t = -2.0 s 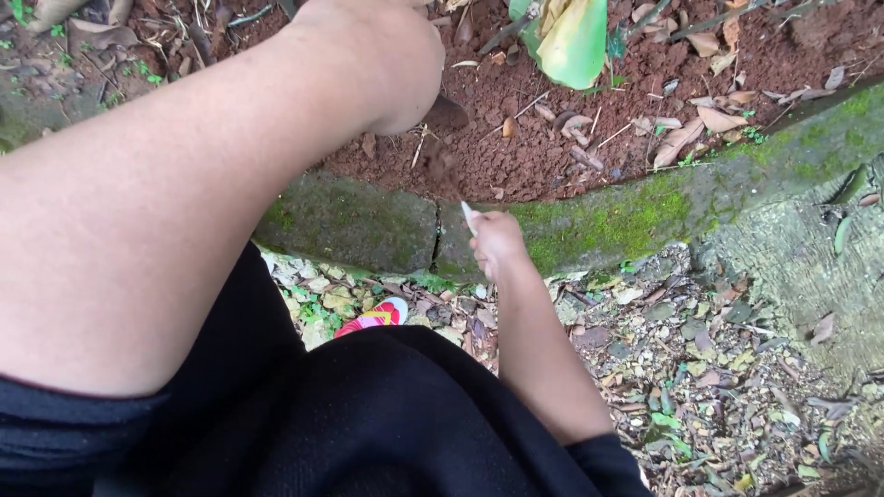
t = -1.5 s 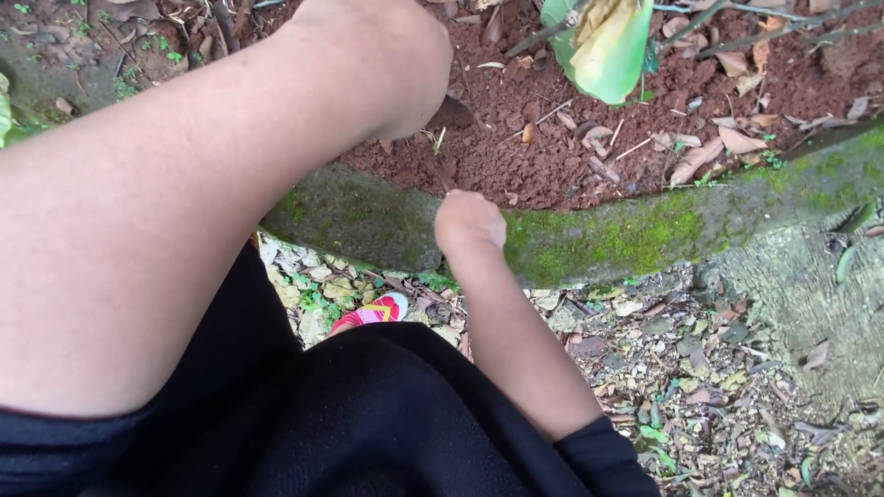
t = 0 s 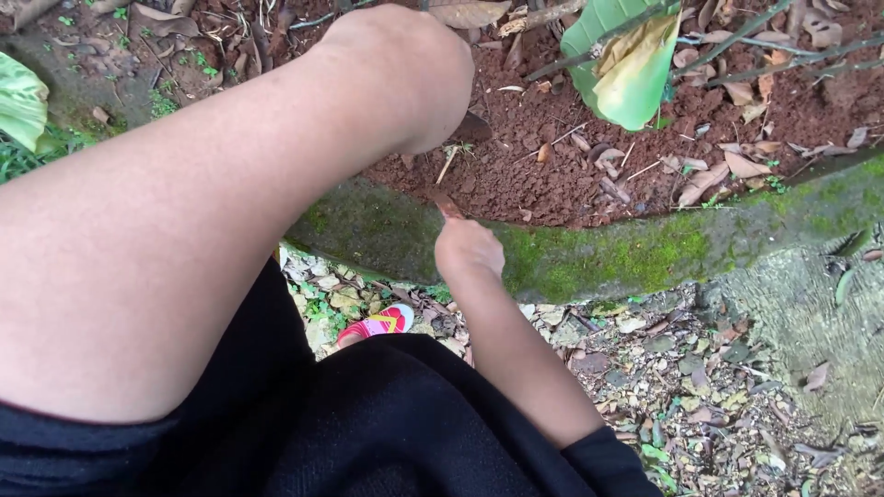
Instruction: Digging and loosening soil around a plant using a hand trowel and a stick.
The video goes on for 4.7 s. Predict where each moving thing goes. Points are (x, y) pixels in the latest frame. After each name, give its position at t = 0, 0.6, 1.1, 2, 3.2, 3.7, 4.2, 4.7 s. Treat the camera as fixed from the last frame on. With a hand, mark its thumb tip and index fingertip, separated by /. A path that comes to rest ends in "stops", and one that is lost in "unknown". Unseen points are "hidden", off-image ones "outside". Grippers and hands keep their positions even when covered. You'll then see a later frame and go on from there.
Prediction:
blue-handled hand trowel: (470, 127) (465, 130) (422, 164) (329, 196) (244, 138) hidden hidden hidden
white-handled knife: (446, 206) (559, 192) (463, 208) (466, 191) (353, 135) (341, 153) (369, 148) (345, 157)
left hand: (404, 113)/(425, 97) (414, 119)/(427, 114) (390, 182)/(387, 156) (334, 232)/(313, 214) (224, 169)/(228, 155) (236, 151)/(248, 164) (238, 157)/(242, 163) (232, 147)/(242, 157)
right hand: (463, 240)/(452, 246) (561, 229)/(563, 220) (464, 232)/(465, 242) (468, 244)/(469, 228) (366, 184)/(378, 180) (350, 178)/(361, 191) (373, 190)/(384, 181) (342, 178)/(351, 188)

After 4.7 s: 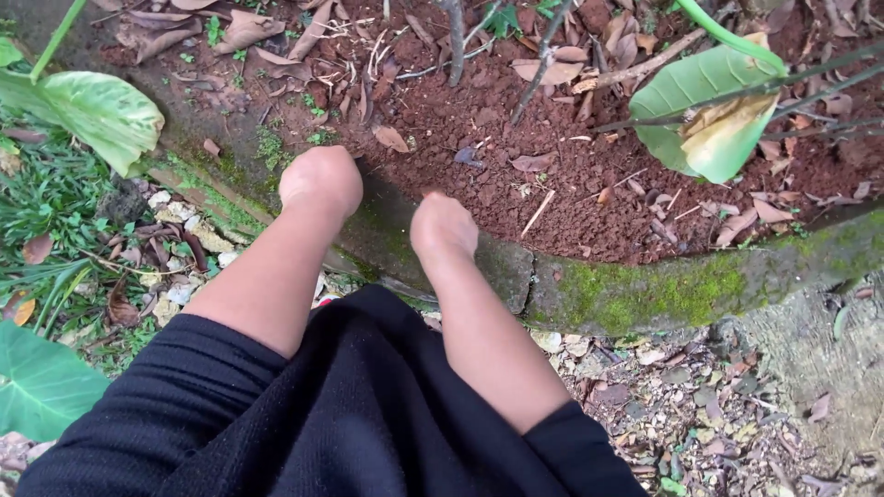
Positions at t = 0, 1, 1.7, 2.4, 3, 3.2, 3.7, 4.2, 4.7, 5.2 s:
white-handled knife: (430, 193) (436, 204) (445, 185) (425, 193) (440, 158) (415, 168) (402, 158) (427, 166) (410, 160) (426, 184)
left hand: (338, 182)/(338, 191) (339, 181)/(341, 189) (353, 183)/(353, 190) (356, 172)/(354, 179) (355, 183)/(360, 194) (355, 180)/(361, 192) (360, 178)/(369, 190) stops
right hand: (429, 214)/(430, 222) (436, 232)/(440, 241) (455, 229)/(458, 218) (434, 208)/(441, 223) (456, 201)/(461, 194) (435, 203)/(438, 209) (415, 182)/(419, 196) (452, 203)/(452, 204) (420, 183)/(422, 196) (449, 213)/(447, 214)

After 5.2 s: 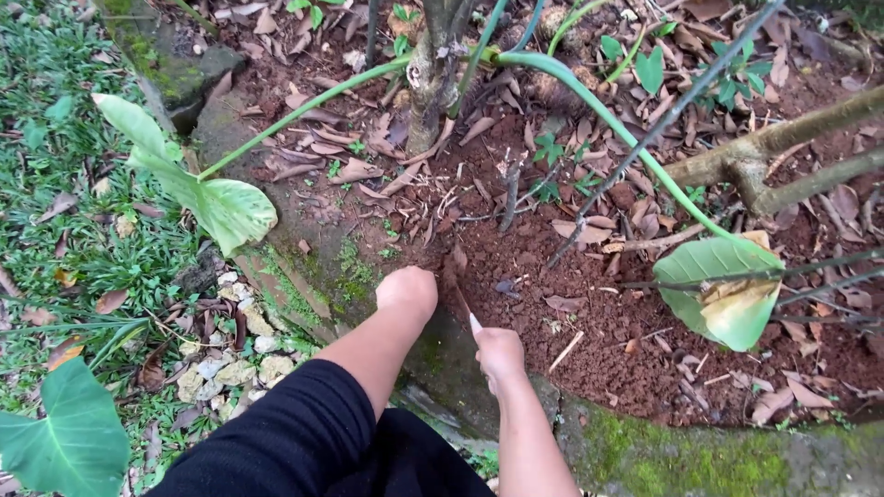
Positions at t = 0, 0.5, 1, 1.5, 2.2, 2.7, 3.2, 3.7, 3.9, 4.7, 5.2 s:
blue-handled hand trowel: hidden hidden hidden hidden hidden hidden hidden (414, 274) (388, 269) (394, 249) (389, 272)
white-handled knife: (466, 306) (448, 295) (454, 285) (470, 313) (472, 305) (441, 281) (440, 265) (466, 260) (440, 282) (444, 286) (452, 299)
left hand: (418, 290)/(419, 303) (413, 294)/(415, 305) (412, 296)/(413, 308) (413, 301)/(413, 314) (406, 290)/(407, 302) (412, 290)/(414, 302) (410, 290)/(413, 302) (397, 290)/(397, 299) (373, 280)/(365, 291) (379, 271)/(374, 276) (371, 283)/(361, 294)
right hand: (482, 337)/(480, 338) (454, 318)/(451, 327) (468, 315)/(464, 325) (479, 346)/(477, 349) (488, 322)/(488, 327) (445, 290)/(450, 304) (447, 270)/(453, 283) (470, 304)/(477, 304) (440, 306)/(444, 326) (444, 317)/(448, 321) (456, 339)/(461, 339)

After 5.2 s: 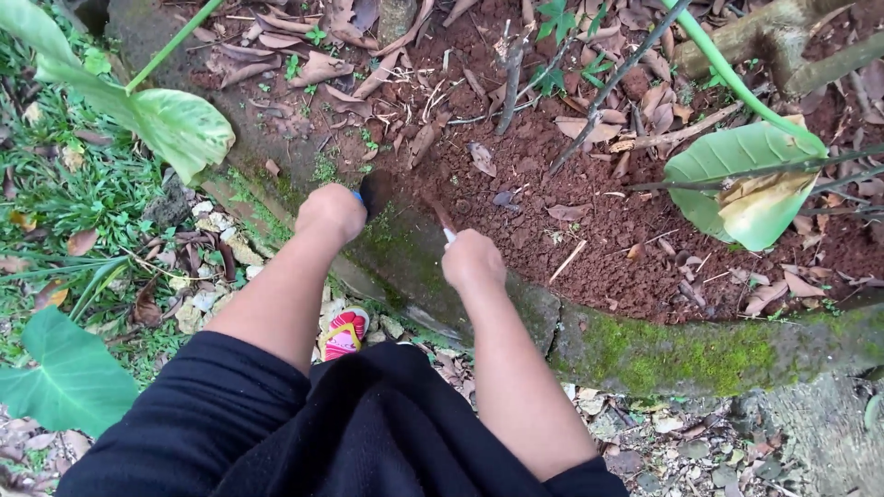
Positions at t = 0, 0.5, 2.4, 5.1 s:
blue-handled hand trowel: (370, 192) (387, 178) (353, 191) (375, 122)
white-handled knife: (442, 217) (433, 208) (431, 200) (400, 85)
left hand: (351, 207)/(343, 219) (385, 185)/(372, 198) (335, 243)/(334, 232) (374, 163)/(361, 165)
right hand: (449, 258)/(454, 257) (440, 243)/(439, 250) (441, 239)/(441, 242) (406, 145)/(413, 104)

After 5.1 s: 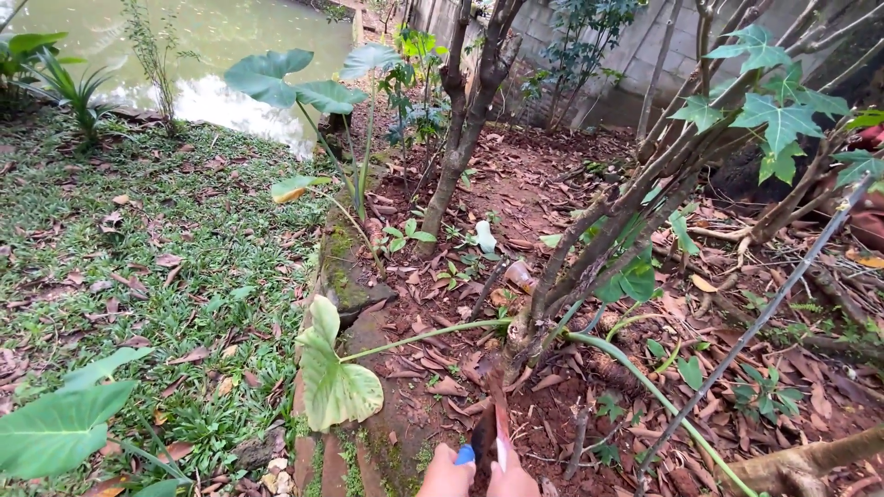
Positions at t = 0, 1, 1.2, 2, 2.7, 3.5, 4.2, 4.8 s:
blue-handled hand trowel: (479, 436) (499, 429) (503, 435) (510, 448) (501, 434) (495, 420) (494, 422) (491, 391)
white-handled knife: (501, 418) (516, 421) (517, 429) (524, 457) (519, 443) (513, 433) (514, 435) (530, 424)
left hand: (467, 468)/(457, 465) (493, 451)/(494, 459) (496, 458)/(500, 468) (503, 467)/(505, 471) (491, 450)/(498, 452) (484, 438)/(491, 441) (481, 438)/(490, 439) (476, 421)/(483, 432)
right hand: (493, 464)/(506, 435) (511, 470)/(525, 454) (511, 481)/(526, 461) outside/(537, 495) outside/(534, 482) (512, 494)/(529, 471) (513, 494)/(532, 473) unknown

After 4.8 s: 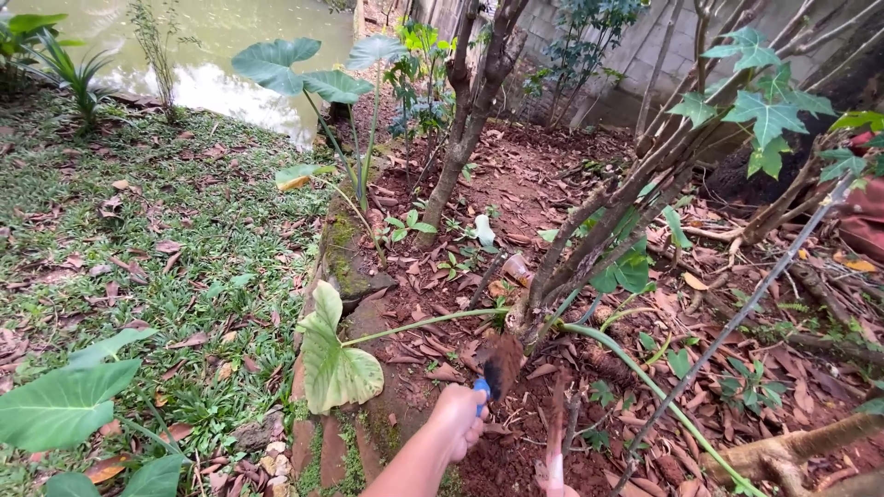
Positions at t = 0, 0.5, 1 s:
blue-handled hand trowel: (495, 373) (506, 414) (513, 417)
white-handled knife: (528, 409) (542, 399) (548, 398)
left hand: (479, 400)/(486, 410) (492, 429)/(488, 435) (495, 435)/(492, 448)

